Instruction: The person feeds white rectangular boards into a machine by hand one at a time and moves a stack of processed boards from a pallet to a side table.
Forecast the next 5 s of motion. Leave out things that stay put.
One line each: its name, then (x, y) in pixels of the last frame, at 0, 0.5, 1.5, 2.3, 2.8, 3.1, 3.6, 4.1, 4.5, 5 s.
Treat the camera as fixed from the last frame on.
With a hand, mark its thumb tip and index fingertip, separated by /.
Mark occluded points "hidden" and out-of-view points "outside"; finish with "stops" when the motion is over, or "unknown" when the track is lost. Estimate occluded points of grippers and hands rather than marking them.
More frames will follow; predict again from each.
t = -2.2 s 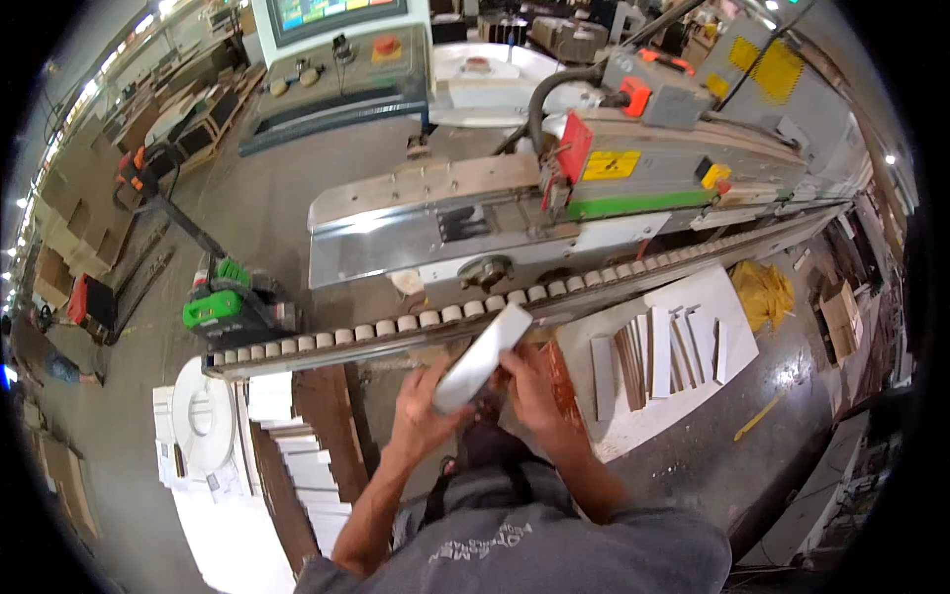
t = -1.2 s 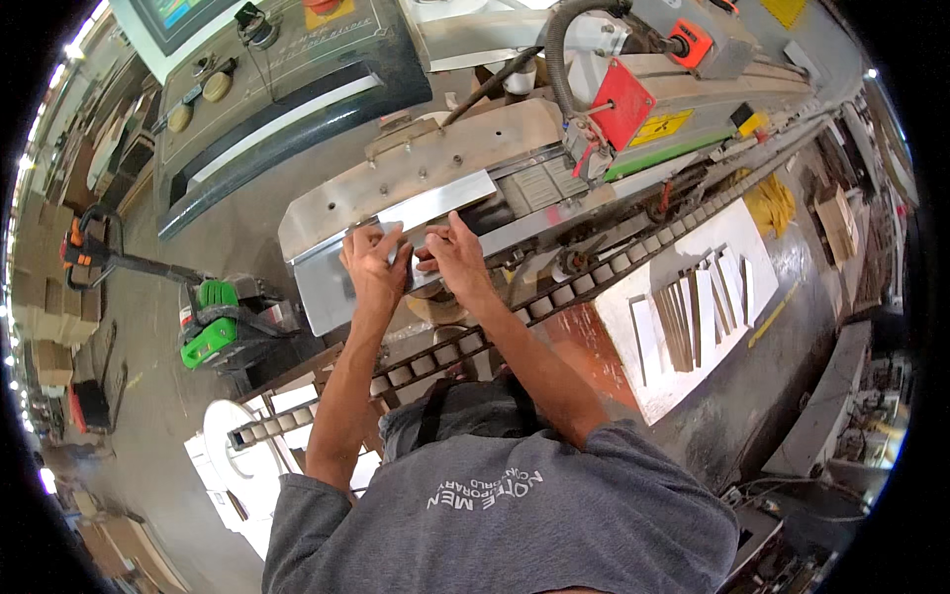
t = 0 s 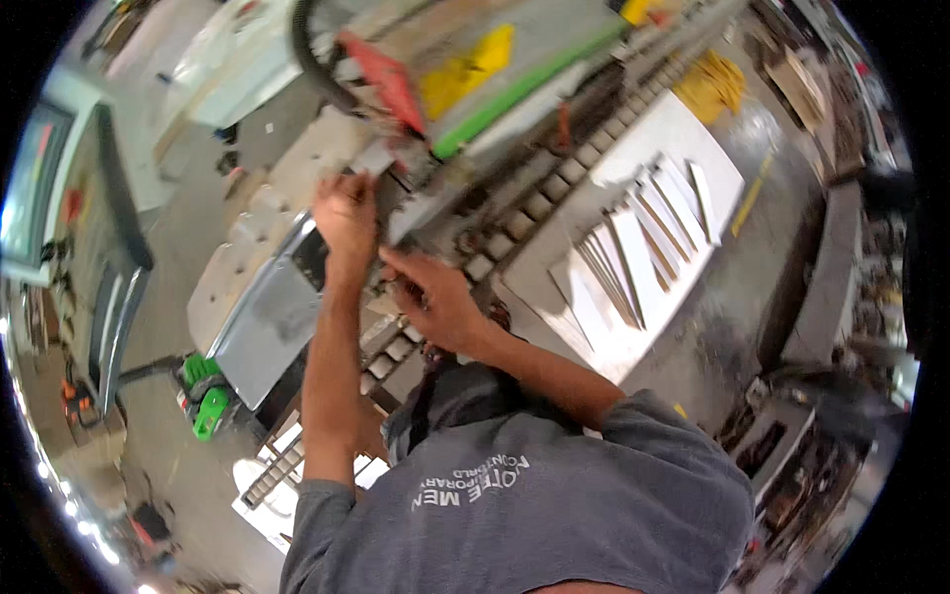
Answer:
white rectangular board: (576, 304) (573, 283) (294, 267) (287, 257) (287, 258) (305, 234) (351, 184) (367, 162) hidden hidden
white rectangular board: (638, 263) (638, 263) (638, 263) (638, 263) (638, 263) (638, 263) (638, 263) (638, 263) (636, 233) (385, 267)
left hand: (366, 182)/(360, 175) (372, 290)/(368, 282) (302, 298)/(278, 274) (283, 294)/(268, 282) (282, 292)/(267, 281) (296, 274)/(281, 263) (337, 221)/(325, 209) (365, 177)/(355, 167) (375, 228)/(354, 211) (415, 336)/(384, 292)
right hand: (397, 287)/(388, 248) (569, 313)/(588, 282) (325, 296)/(336, 258) (303, 276)/(314, 271) (300, 278)/(313, 272) (314, 252)/(332, 252) (365, 196)/(378, 192) (534, 263)/(554, 225) (637, 254)/(656, 231) (415, 229)/(406, 207)

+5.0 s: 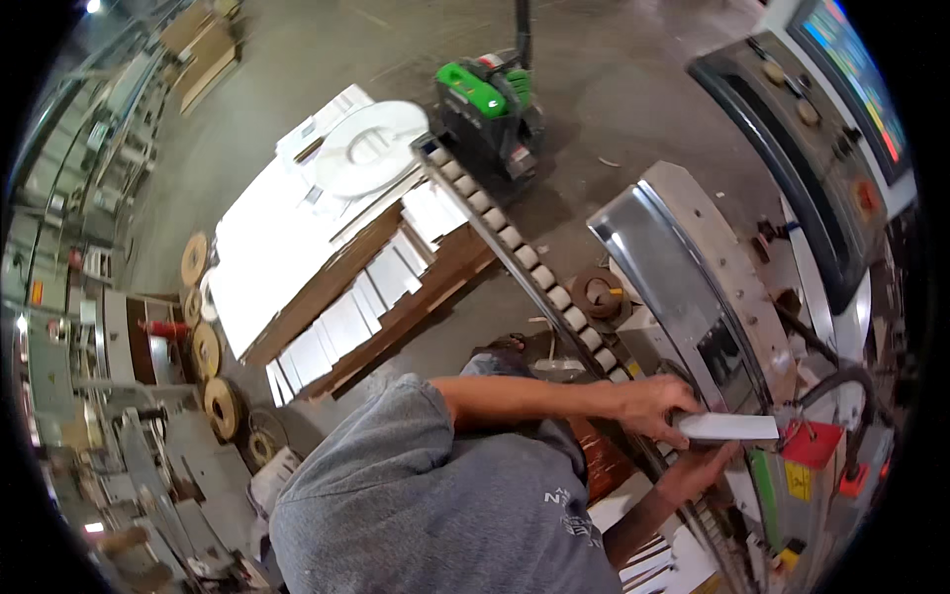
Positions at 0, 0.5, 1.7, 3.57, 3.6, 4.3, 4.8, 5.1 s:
white rectangular board: (724, 428) (712, 351) (725, 320) hidden hidden hidden hidden hidden
white rectangular board: hidden hidden (654, 565) (657, 573) (659, 568) (730, 324) stops
left hand: (677, 449)/(699, 414) (673, 342)/(693, 329) (684, 288)/(699, 280) (695, 420)/(714, 413) (691, 428)/(712, 420) (684, 292)/(704, 285) (681, 285)/(696, 272) (681, 283)/(697, 271)
right hand: (733, 444)/(734, 423) (704, 386)/(709, 377) (703, 322)/(700, 322) (640, 569)/(647, 578) (647, 563)/(654, 568) (700, 335)/(705, 333) (704, 319)/(701, 316) (707, 320)/(693, 323)

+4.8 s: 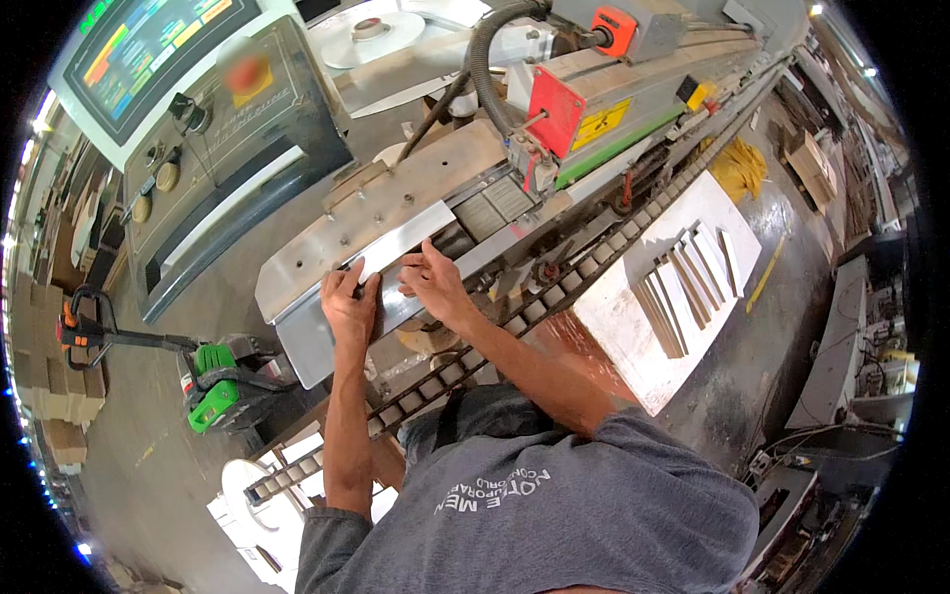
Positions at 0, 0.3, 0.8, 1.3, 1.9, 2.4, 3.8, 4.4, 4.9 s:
white rectangular board: (402, 241) (401, 239) (402, 240) (441, 213) (488, 183) hidden hidden hidden hidden
white rectangular board: hidden hidden hidden hidden hidden (682, 288) (403, 225) (411, 228) (415, 234)
left hand: (376, 279)/(362, 262) (374, 279)/(361, 262) (371, 280)/(362, 262) (405, 256)/(396, 239) (475, 203)/(465, 190) (497, 237)/(490, 220) (396, 251)/(383, 254) (386, 265)/(380, 260) (389, 269)/(375, 259)
right hand: (407, 262)/(411, 251) (409, 257)/(414, 265) (402, 269)/(412, 264) (436, 240)/(447, 243) (531, 260)/(541, 224) (668, 312)/(682, 290) (442, 212)/(435, 217) (443, 228)/(438, 227) (426, 249)/(431, 247)

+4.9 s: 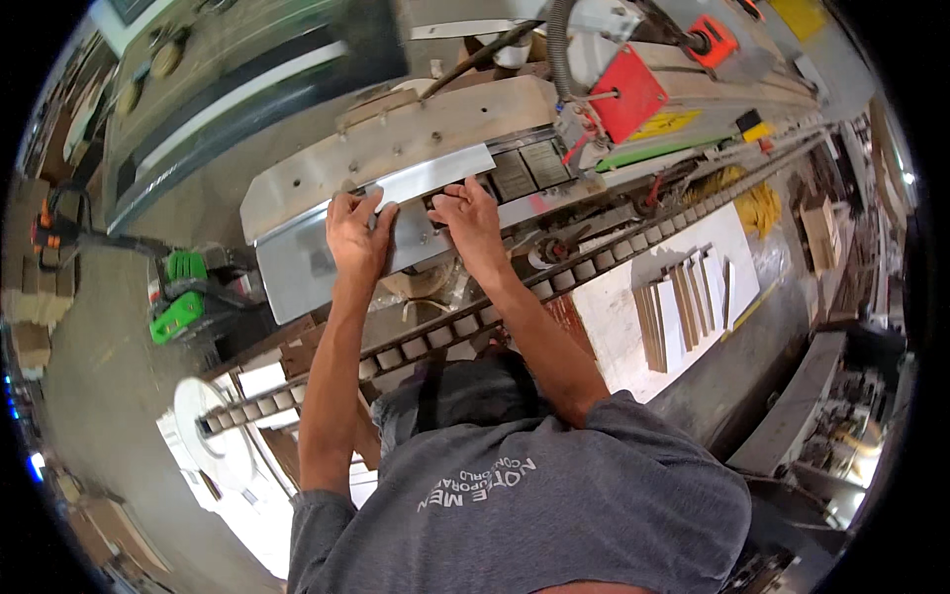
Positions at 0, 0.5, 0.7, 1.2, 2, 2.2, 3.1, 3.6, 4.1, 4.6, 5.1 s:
white rectangular board: (430, 177) (496, 149) (507, 149) (532, 132) hidden hidden hidden hidden hidden hidden hidden
white rectangular board: hidden hidden hidden (665, 303) (528, 215) (457, 223) (421, 177) (416, 175) (452, 163) (522, 147) hidden
left hand: (392, 209)/(380, 195) (468, 178)/(460, 163) (490, 170)/(480, 157) (533, 148)/(519, 136) (522, 292)/(492, 265) (446, 279)/(424, 259) (382, 213)/(372, 192) (375, 212)/(366, 191) (412, 197)/(404, 177) (487, 166)/(478, 154) (475, 197)/(477, 181)
right hand: (440, 196)/(444, 194) (511, 170)/(517, 164) (543, 226)/(554, 195) (653, 318)/(679, 296) (549, 192)/(529, 183) (485, 219)/(473, 213) (427, 205)/(428, 188) (421, 204)/(426, 191) (449, 189)/(456, 188) (514, 184)/(521, 163) (716, 285)/(726, 280)

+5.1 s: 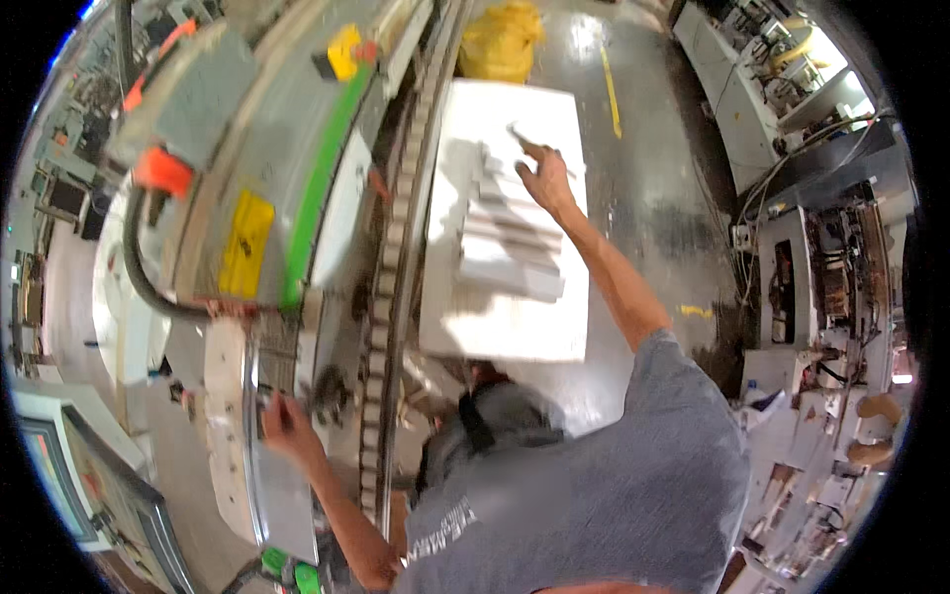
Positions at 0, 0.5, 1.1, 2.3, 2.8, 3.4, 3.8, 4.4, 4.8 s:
white rectangular board: (531, 147) (536, 135) (338, 390) (254, 443) (253, 391) (254, 344) hidden hidden hidden
white rectangular board: hidden (506, 275) (506, 275) (506, 275) (506, 275) (506, 275) (494, 260) (314, 406) (261, 444)
left hand: (287, 401)/(277, 391) (299, 410)/(294, 407) (371, 432)/(336, 410) (275, 472)/(261, 471) (271, 427)/(258, 426) (273, 347)/(262, 345) (312, 406)/(302, 395) (348, 454)/(319, 439) (285, 476)/(263, 474)
right hand: (515, 170)/(521, 150) (544, 154)/(551, 143) (357, 418)/(335, 388) (276, 459)/(282, 447) (271, 411)/(282, 401) (355, 358)/(336, 329) (514, 284)/(512, 251) (326, 418)/(316, 409) (283, 464)/(276, 426)

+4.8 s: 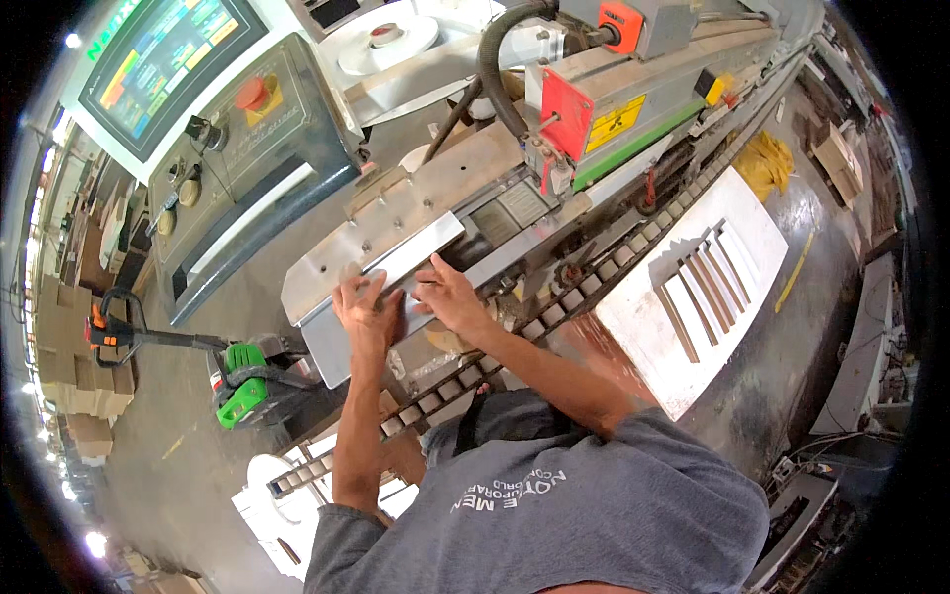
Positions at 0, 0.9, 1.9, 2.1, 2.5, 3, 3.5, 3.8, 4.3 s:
white rectangular board: (411, 254) (412, 251) (493, 197) (502, 186) hidden hidden hidden hidden hidden
white rectangular board: (680, 316) (680, 316) (680, 316) (680, 316) (681, 306) (624, 294) (426, 250) (418, 249) (418, 249)
left hand: (394, 296)/(384, 275) (386, 291)/(376, 274) (485, 219)/(477, 206) (506, 202)/(496, 191) (499, 233)/(498, 221) (565, 325)/(557, 280) (408, 290)/(403, 267) (393, 290)/(380, 272) (392, 289)/(379, 270)
right hand: (419, 284)/(434, 255) (410, 284)/(427, 258) (509, 226)/(513, 208) (559, 267)/(562, 235) (667, 330)/(690, 304) (625, 297)/(624, 285) (439, 278)/(445, 255) (420, 276)/(441, 250) (423, 276)/(433, 259)

